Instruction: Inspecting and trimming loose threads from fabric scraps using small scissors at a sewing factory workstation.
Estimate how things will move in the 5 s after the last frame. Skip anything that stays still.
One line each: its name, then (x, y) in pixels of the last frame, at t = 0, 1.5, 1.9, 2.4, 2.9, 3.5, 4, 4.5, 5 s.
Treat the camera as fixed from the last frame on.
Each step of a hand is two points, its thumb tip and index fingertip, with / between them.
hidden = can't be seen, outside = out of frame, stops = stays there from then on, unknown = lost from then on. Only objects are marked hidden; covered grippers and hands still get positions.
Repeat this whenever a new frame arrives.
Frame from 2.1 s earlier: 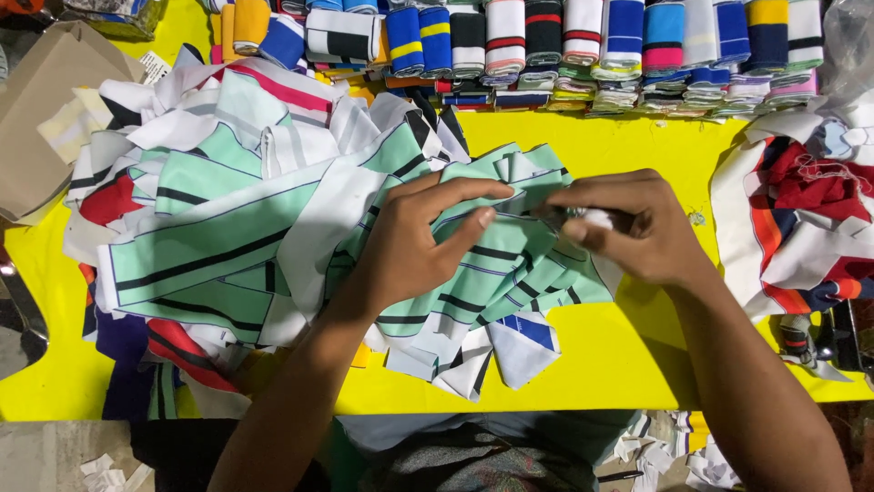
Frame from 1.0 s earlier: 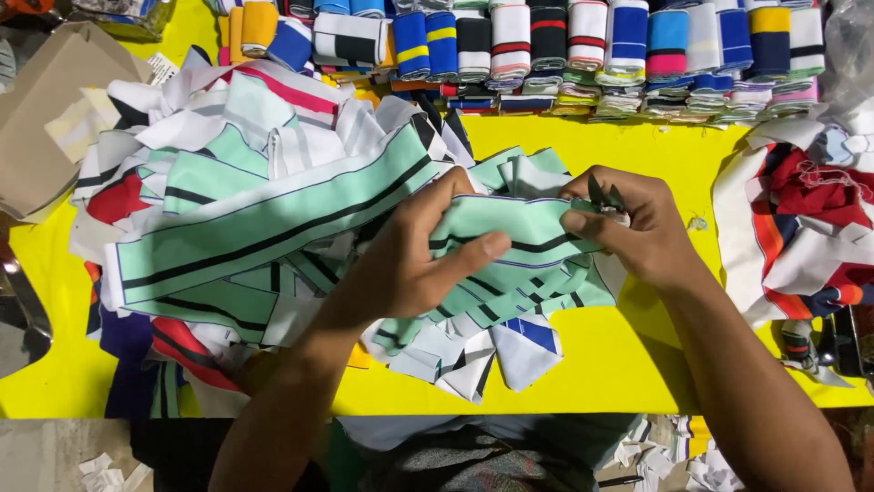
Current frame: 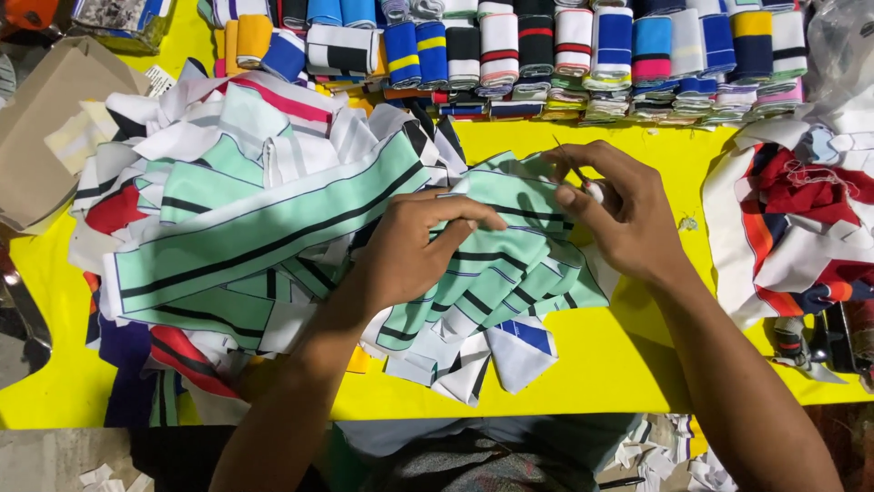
small thread snips: (590, 189) (547, 220) (553, 218) (552, 223) (550, 228) (548, 230) (554, 228) stops
mint green fabric strip with black stripe: (503, 212) (479, 223) (479, 220) (481, 224) (489, 223) (490, 228) (486, 223) stops
left hand: (468, 218)/(501, 225) (491, 215)/(502, 196) (490, 215)/(502, 198) (484, 219)/(494, 211) (481, 217)/(500, 218) (485, 222)/(502, 218) (497, 221)/(510, 207) (504, 223)/(513, 214) (503, 223)/(510, 215)
right hand: (558, 186)/(545, 160) (541, 233)/(512, 209) (544, 226)/(521, 205) (540, 230)/(516, 211) (542, 236)/(519, 217) (537, 242)/(513, 220) (544, 241)/(520, 219) stops

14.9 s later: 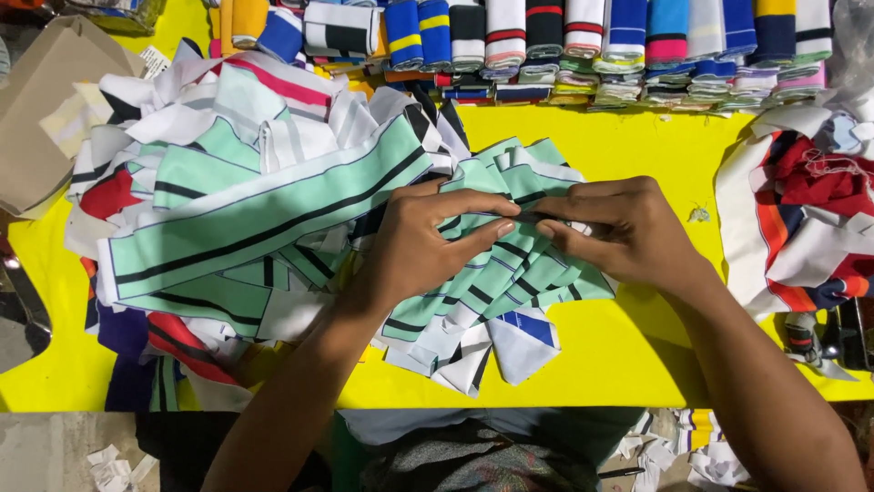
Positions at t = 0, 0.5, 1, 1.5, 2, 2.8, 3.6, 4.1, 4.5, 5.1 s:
left hand: (508, 220)/(520, 207) (504, 220)/(518, 206) (507, 219)/(520, 208) (504, 222)/(520, 210) (507, 220)/(522, 209) (512, 226)/(524, 212) (495, 215)/(518, 198) (498, 208)/(512, 200) stops

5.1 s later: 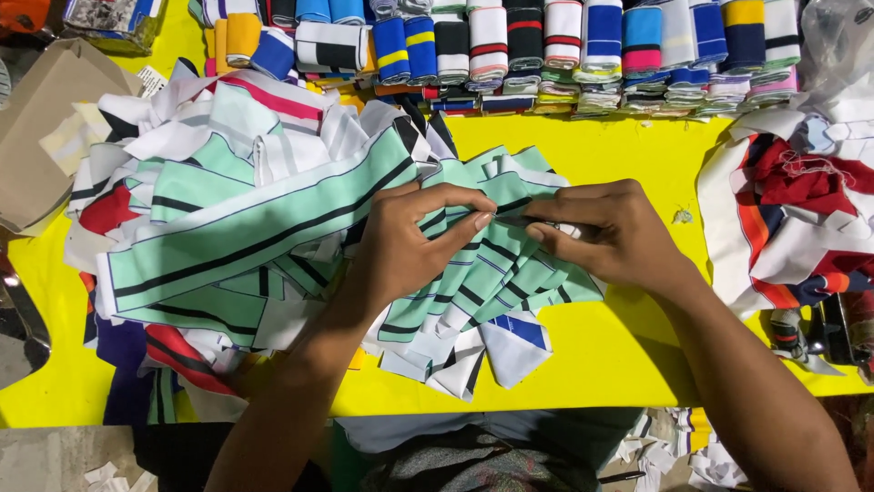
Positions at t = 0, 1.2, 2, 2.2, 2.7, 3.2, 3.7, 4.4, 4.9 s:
mint green fabric strip with black stripe: (462, 216) (473, 225) (472, 227) (473, 226) (475, 225) (477, 228) (476, 229) (473, 227) (462, 217)
left hand: (485, 213)/(496, 201) (490, 229)/(505, 215) (492, 232)/(507, 218) (491, 231)/(507, 216) (491, 231)/(506, 217) (493, 233)/(508, 219) (493, 236)/(508, 222) (489, 237)/(509, 216) (476, 215)/(498, 206)

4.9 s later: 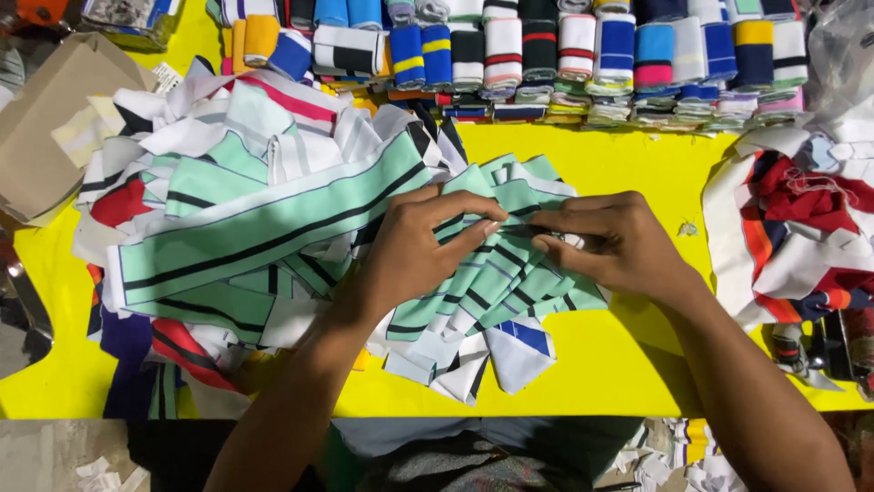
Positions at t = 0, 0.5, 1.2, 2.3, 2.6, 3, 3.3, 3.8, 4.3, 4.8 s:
left hand: (486, 221)/(508, 212) (495, 224)/(508, 219) (503, 232)/(517, 221) (504, 237)/(518, 223) stops

